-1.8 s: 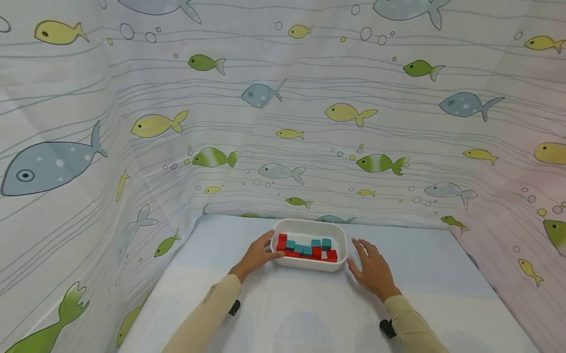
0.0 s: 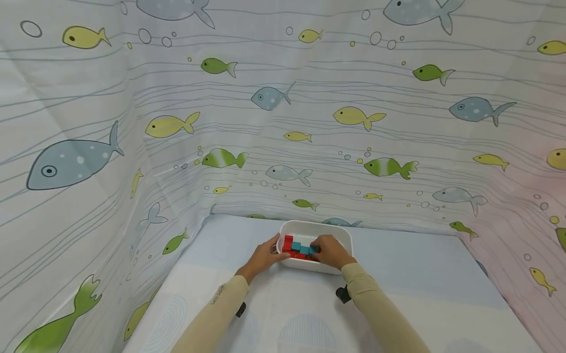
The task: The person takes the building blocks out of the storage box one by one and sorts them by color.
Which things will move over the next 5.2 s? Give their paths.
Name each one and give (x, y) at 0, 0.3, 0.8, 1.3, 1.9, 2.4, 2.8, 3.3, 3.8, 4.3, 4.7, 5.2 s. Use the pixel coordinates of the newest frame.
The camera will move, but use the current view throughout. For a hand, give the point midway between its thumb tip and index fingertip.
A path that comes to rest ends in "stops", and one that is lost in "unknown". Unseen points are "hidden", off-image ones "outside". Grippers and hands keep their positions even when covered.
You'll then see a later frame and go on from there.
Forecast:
teal building block: (313, 251) (312, 245) (298, 259) (290, 284) (290, 290) stops
right hand: (306, 252) (304, 247) (290, 263) (282, 285) (281, 290) (283, 283) (298, 249) stops

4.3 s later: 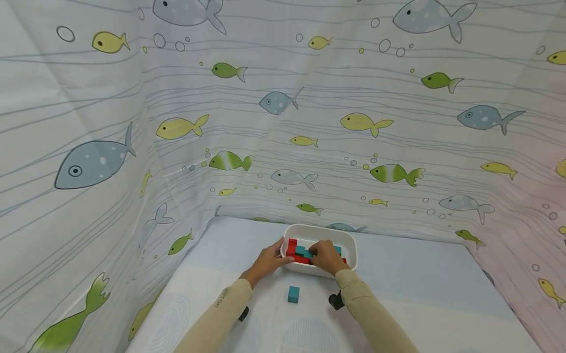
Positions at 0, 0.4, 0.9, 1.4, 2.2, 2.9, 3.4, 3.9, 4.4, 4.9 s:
teal building block: (308, 254) (310, 252) (310, 253) (310, 280) (304, 296) stops
right hand: (304, 256) (307, 253) (306, 255) (305, 282) (298, 298) (297, 299) (296, 283) (302, 252) stops

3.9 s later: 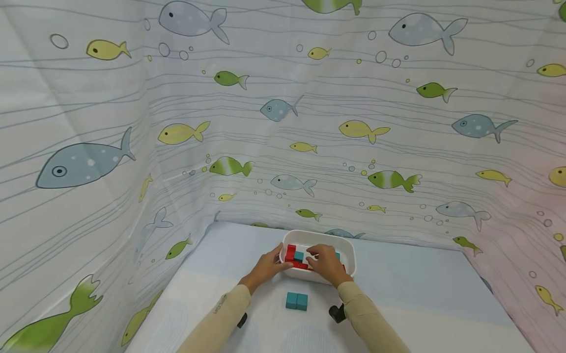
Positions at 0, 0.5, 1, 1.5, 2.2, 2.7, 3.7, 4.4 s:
teal building block: (299, 256) (299, 256) (299, 256) (299, 255) (306, 254) (314, 267) (313, 303) (312, 303)
right hand: (301, 256) (299, 256) (297, 256) (296, 256) (304, 255) (310, 268) (309, 302) (308, 304)

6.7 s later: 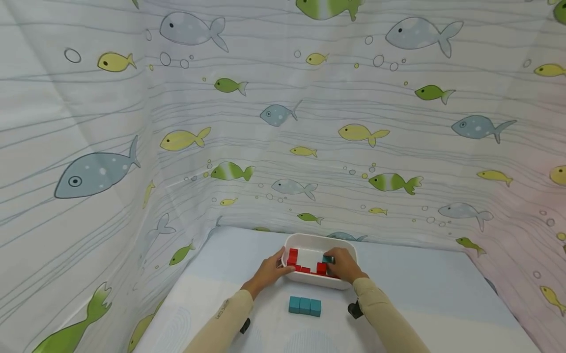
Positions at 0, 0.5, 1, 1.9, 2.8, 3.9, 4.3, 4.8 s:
teal building block: (327, 260) (328, 257) (327, 266) (328, 307) stops
right hand: (321, 261) (322, 259) (320, 269) (320, 308) (318, 311) (327, 267) (330, 260) (331, 262)

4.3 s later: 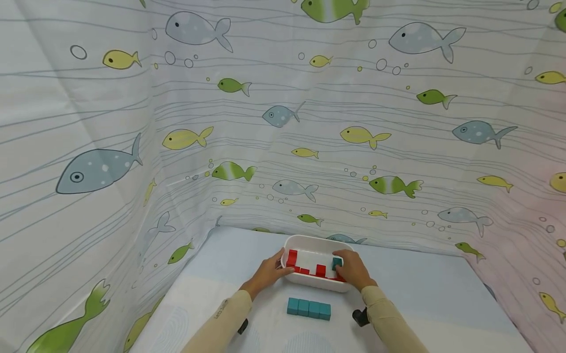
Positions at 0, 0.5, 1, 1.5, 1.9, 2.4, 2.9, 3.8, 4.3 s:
teal building block: (337, 263) (336, 263) (337, 263) (337, 259) (338, 262) (340, 283) (339, 307) (336, 313) (335, 313)
right hand: (329, 262) (331, 264) (330, 264) (331, 260) (333, 265) (333, 285) (333, 308) (328, 315) (327, 310)

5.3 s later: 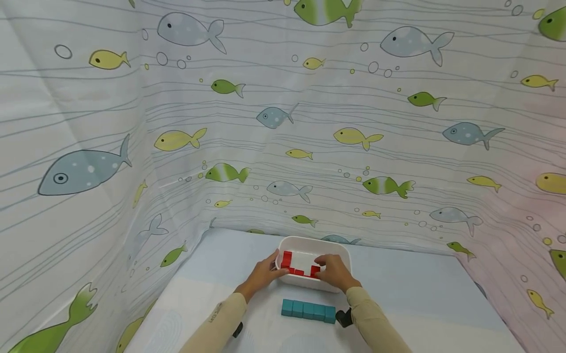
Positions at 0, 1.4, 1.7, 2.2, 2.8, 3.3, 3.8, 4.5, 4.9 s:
red building block: (315, 272) (308, 268) (297, 285) (285, 316) (282, 333) stops
right hand: (309, 270) (299, 270) (289, 286) (275, 318) (271, 336) (271, 338) (284, 291) (292, 268) (293, 273)

